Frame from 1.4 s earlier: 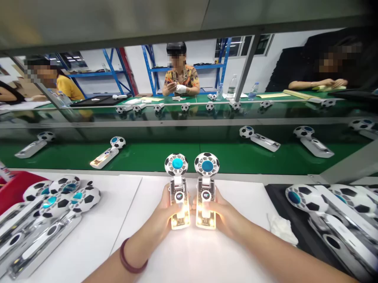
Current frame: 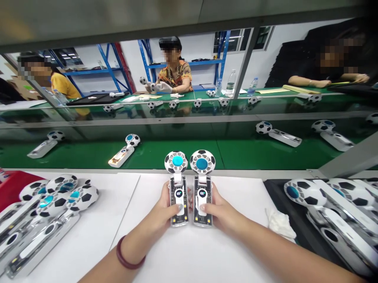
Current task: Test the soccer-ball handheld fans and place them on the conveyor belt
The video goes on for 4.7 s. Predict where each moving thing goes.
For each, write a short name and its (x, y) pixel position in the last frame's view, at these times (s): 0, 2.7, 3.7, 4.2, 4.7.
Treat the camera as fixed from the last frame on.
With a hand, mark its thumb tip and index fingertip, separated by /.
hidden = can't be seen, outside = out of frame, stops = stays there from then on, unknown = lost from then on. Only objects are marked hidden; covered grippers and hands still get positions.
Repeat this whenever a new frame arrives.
soccer-ball handheld fan: (178, 189) (215, 136) stops
soccer-ball handheld fan: (203, 187) (272, 141) stops
soccer-ball handheld fan: (125, 151) (169, 153) (207, 206) (206, 210) (206, 210)
left hand: (186, 203)/(179, 183) (173, 153)/(172, 156) (213, 217)/(207, 198) (212, 223)/(207, 200) (213, 228)/(207, 199)
right hand: (199, 206)/(198, 182) (193, 160)/(195, 147) (201, 179)/(205, 167) stops

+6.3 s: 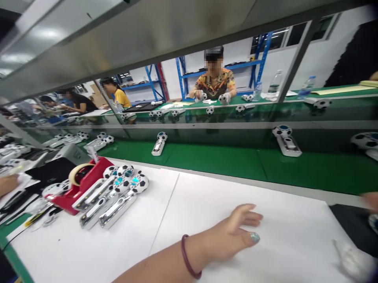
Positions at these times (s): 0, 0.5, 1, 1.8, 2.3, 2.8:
soccer-ball handheld fan: hidden hidden (257, 147) (373, 152) stops
soccer-ball handheld fan: (159, 144) (159, 144) (159, 144) (277, 215) (285, 225) (282, 225)
left hand: (259, 240)/(255, 205) (263, 236)/(268, 232) (195, 155)/(196, 148) (267, 240)/(248, 214) (275, 240)/(257, 219) (271, 240)/(255, 218)

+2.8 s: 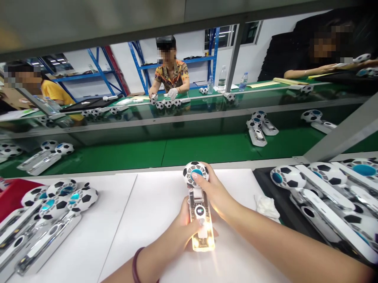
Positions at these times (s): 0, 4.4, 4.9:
soccer-ball handheld fan: (38, 156) (78, 147) (84, 143)
soccer-ball handheld fan: (51, 158) (51, 158) (65, 134)
left hand: (207, 217)/(202, 200) (102, 155)/(96, 152) (107, 149)/(105, 152)
right hand: (193, 172)/(196, 165) (198, 195)/(196, 199) (198, 194)/(197, 198)

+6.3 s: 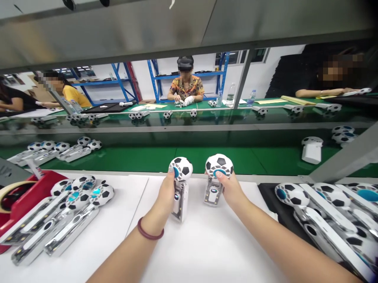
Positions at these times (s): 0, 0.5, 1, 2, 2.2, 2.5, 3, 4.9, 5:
soccer-ball handheld fan: (177, 172) (179, 180) (182, 179) (185, 180) (185, 179) (185, 179) (185, 180) (182, 151) (181, 146)
soccer-ball handheld fan: (216, 178) (210, 181) (206, 181) (205, 181) (206, 181) (204, 181) (204, 182) hidden (217, 151)
right hand: (214, 171)/(214, 160) (205, 181)/(206, 178) (202, 191)/(202, 181) (202, 192)/(202, 183) (201, 192)/(202, 182) (199, 194)/(201, 182) (199, 193)/(201, 181) unknown

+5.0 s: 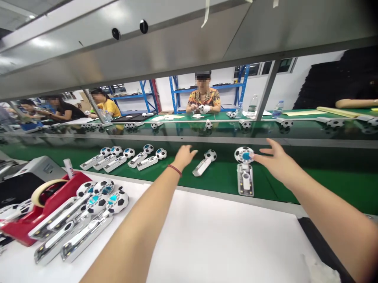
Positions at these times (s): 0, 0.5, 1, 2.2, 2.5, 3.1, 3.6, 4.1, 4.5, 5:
soccer-ball handheld fan: (245, 169) (253, 160) stops
soccer-ball handheld fan: (141, 156) (149, 153) hidden (198, 189) (207, 203) (202, 201) (206, 203) (208, 206) stops
soccer-ball handheld fan: (152, 159) (157, 156) hidden (278, 222) (246, 206) (239, 206) (236, 206) stops
left hand: (196, 152)/(192, 148) (158, 161)/(151, 157) unknown
right hand: (248, 154)/(263, 140) (280, 169)/(276, 161) (247, 182)/(242, 174) (238, 205)/(243, 180) (232, 209)/(230, 199) (229, 216)/(231, 205) (228, 218)/(229, 206) (230, 217)/(230, 206) (229, 218)/(227, 205) (229, 223)/(230, 207)

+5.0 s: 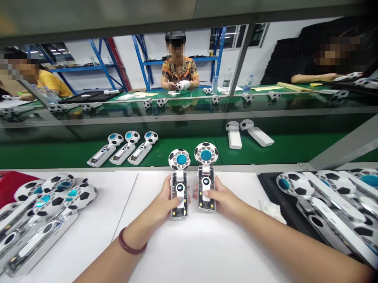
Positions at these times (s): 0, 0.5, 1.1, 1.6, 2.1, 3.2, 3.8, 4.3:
soccer-ball handheld fan: (179, 184) (179, 184) (154, 201) (172, 166) (183, 146) (200, 127) stops
soccer-ball handheld fan: (206, 177) (206, 177) (229, 190) (268, 158) (318, 118) (252, 126) stops
soccer-ball handheld fan: (125, 148) (125, 148) (125, 148) (125, 148) (125, 148) (171, 147) (159, 184) (164, 183)
soccer-ball handheld fan: (143, 148) (143, 148) (143, 148) (143, 148) hidden (187, 142) (201, 186) (202, 180)
left hand: (187, 196)/(179, 176) (185, 195)/(179, 176) (172, 227)/(171, 185) unknown
right hand: (202, 192)/(204, 178) (203, 191)/(202, 176) (223, 215)/(209, 187) unknown

